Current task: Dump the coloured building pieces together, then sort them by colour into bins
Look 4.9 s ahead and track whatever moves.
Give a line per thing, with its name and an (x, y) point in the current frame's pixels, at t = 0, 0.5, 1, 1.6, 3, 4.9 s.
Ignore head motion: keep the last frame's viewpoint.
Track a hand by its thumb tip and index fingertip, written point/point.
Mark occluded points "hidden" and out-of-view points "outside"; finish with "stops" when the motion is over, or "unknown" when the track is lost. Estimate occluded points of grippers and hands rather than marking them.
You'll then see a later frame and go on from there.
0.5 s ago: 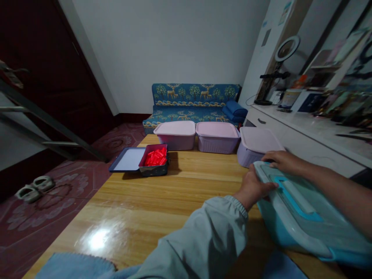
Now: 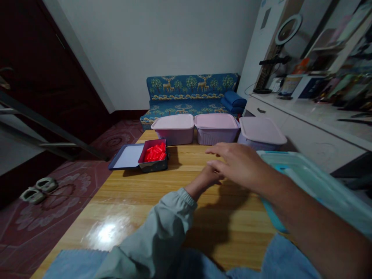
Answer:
blue hinged tin of red pieces: (153, 156) (154, 154) (152, 162) hidden (153, 158) (163, 149)
left hand: (238, 174)/(236, 169) (163, 165)/(157, 161) (155, 164)/(148, 169) unknown
right hand: (209, 161)/(207, 153) (187, 188)/(183, 187) (190, 190)/(186, 189) (190, 191)/(186, 190) stops

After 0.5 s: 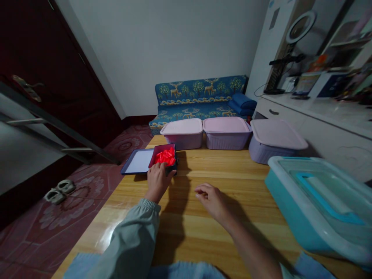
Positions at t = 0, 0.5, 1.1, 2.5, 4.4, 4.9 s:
blue hinged tin of red pieces: (163, 160) (161, 168) hidden (163, 164) (172, 155) (172, 155)
left hand: (172, 170)/(167, 166) (165, 170)/(158, 175) unknown
right hand: (198, 195)/(193, 194) (201, 198)/(197, 196) (201, 199)/(196, 197) (202, 198)/(198, 197) stops

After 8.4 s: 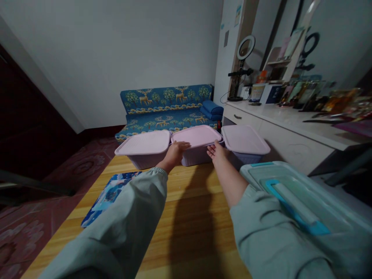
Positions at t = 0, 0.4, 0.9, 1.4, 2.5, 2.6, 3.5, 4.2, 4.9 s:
left hand: (184, 150)/(192, 148) (182, 147)/(190, 144) (182, 146)/(188, 144) (175, 151)/(184, 145) (177, 149)/(178, 144) (177, 149)/(177, 144) (179, 148)/(179, 148) stops
right hand: (214, 141)/(215, 144) (209, 145)/(214, 146) (207, 147)/(215, 148) (218, 141)/(216, 147) (215, 146)/(216, 148) (213, 148)/(216, 149) (216, 146)/(215, 149) (204, 134)/(213, 128) (199, 137)/(213, 134)

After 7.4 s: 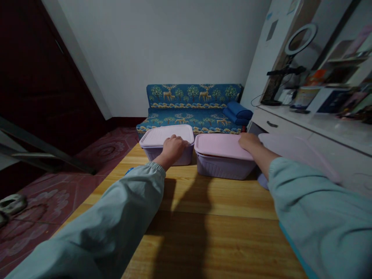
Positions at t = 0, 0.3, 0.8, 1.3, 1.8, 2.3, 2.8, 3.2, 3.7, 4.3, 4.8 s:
translucent lid with blue handle: outside outside outside outside outside outside outside outside outside (271, 265) outside
teal bin of green pieces: hidden hidden hidden hidden hidden hidden (323, 277) (323, 277) outside outside outside
left hand: (186, 146)/(185, 147) (188, 147)/(190, 147) (179, 149)/(183, 143) (143, 140)/(142, 139) (145, 142)/(141, 141) unknown
right hand: (243, 140)/(240, 139) (236, 136)/(233, 133) (182, 142)/(183, 130) (181, 136)/(185, 133) (184, 138)/(188, 137) (184, 140)/(186, 136) (176, 152)/(173, 147) (197, 206)/(193, 197) outside (261, 215)/(248, 192) outside/(224, 266)

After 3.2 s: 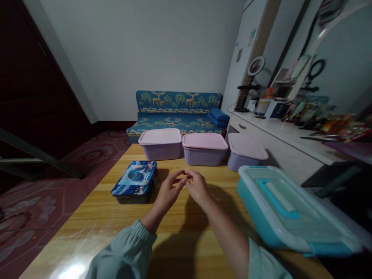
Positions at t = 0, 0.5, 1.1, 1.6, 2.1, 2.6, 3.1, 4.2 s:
translucent lid with blue handle: (281, 198) (281, 198) (222, 198) (203, 208) (204, 208) (204, 206) (200, 209) (200, 210)
teal bin of green pieces: (259, 219) (258, 219) (215, 225) (200, 239) (202, 240) (189, 242) (202, 245) (200, 246)
left hand: (185, 179)/(185, 171) (217, 207)/(217, 200) (190, 191)/(178, 178) (163, 211)/(165, 192) (164, 209)/(165, 192) (161, 204)/(162, 194) (162, 202)/(163, 197) (157, 205)/(155, 197)
right hand: (184, 178)/(182, 173) (283, 180)/(288, 176) (222, 179)/(217, 168) (201, 215)/(198, 197) (207, 193)/(204, 196) (198, 243)/(194, 232) (231, 201)/(237, 200) (241, 203)/(239, 201)

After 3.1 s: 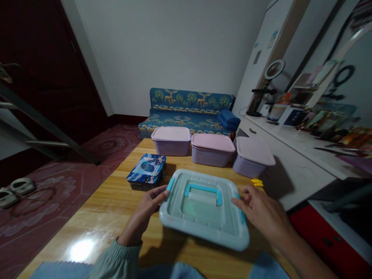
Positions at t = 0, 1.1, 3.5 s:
translucent lid with blue handle: (203, 203) (203, 204) (276, 257)
teal bin of green pieces: (202, 234) (200, 234) (177, 218)
left hand: (171, 191)/(171, 187) (166, 193)/(164, 187) (151, 197)/(152, 190)
right hand: (233, 199)/(238, 199) (242, 201)/(241, 200) unknown

